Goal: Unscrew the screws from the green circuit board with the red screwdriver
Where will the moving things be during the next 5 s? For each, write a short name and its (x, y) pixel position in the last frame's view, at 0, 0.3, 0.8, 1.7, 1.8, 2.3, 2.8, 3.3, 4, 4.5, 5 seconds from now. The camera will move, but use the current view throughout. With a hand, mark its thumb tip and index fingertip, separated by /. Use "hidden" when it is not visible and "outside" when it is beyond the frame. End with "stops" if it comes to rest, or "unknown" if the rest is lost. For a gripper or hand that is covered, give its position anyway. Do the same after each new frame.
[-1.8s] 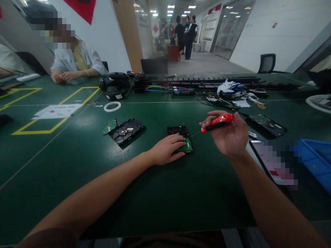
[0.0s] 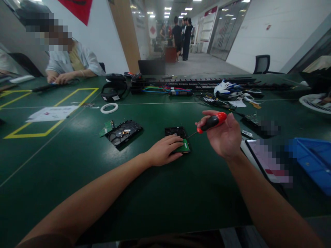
right hand: (232, 110)/(207, 114) (224, 112)/(205, 111) (232, 110)/(209, 116) (229, 112)/(210, 113) (233, 110)/(210, 112) (226, 113)/(209, 116) (229, 112)/(210, 113) (222, 115)/(208, 113) (228, 112)/(208, 116) (224, 115)/(210, 120) (225, 114)/(207, 115)

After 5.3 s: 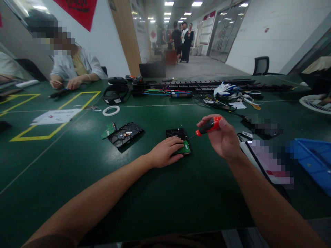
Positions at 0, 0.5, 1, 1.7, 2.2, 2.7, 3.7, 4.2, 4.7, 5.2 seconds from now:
right hand: (219, 118)/(206, 119) (231, 113)/(205, 117) (220, 119)/(206, 120) (226, 114)/(206, 115) (222, 115)/(209, 118) (226, 113)/(206, 112) (222, 115)/(205, 115) (232, 111)/(211, 116) (226, 114)/(208, 112) (230, 113)/(207, 117)

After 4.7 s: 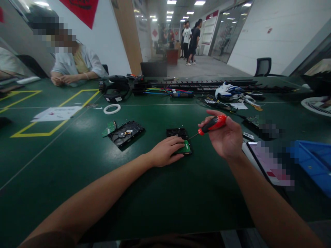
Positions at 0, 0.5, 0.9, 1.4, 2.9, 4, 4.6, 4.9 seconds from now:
right hand: (229, 114)/(211, 112) (233, 113)/(209, 117) (226, 116)/(210, 115) (235, 113)/(209, 117) (229, 115)/(211, 121) (226, 116)/(210, 121) (230, 114)/(210, 121) (227, 115)/(211, 118)

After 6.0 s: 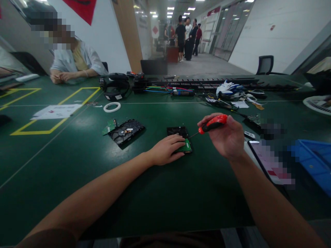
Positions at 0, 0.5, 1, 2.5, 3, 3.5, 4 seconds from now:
red and black screwdriver: (208, 125) (210, 125) (210, 126) (209, 127) (209, 125) (202, 120) (201, 120)
right hand: (230, 113)/(212, 118) (237, 110)/(210, 114) (231, 113)/(214, 118) (229, 114)/(213, 119) (227, 113)/(210, 112) (212, 109)/(214, 104) (206, 113)/(207, 106)

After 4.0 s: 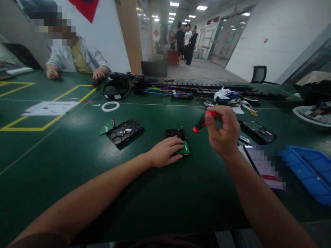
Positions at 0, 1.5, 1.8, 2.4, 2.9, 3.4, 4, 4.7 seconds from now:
right hand: (206, 117)/(207, 111) (195, 129)/(210, 107) (198, 128)/(214, 106) (196, 130)/(212, 107) (199, 129)/(212, 108) (201, 128)/(214, 105) (197, 129)/(215, 107) (200, 129)/(218, 106)

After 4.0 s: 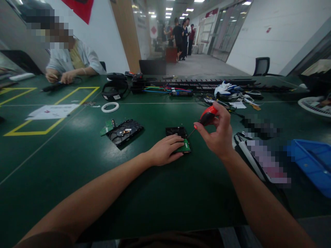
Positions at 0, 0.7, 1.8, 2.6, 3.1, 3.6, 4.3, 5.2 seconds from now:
right hand: (197, 125)/(214, 102) (199, 125)/(216, 101) (202, 122)/(204, 108) (200, 122)/(207, 109) (202, 121)/(201, 122) (200, 122)/(200, 121) (200, 122)/(213, 105) (204, 123)/(211, 106)

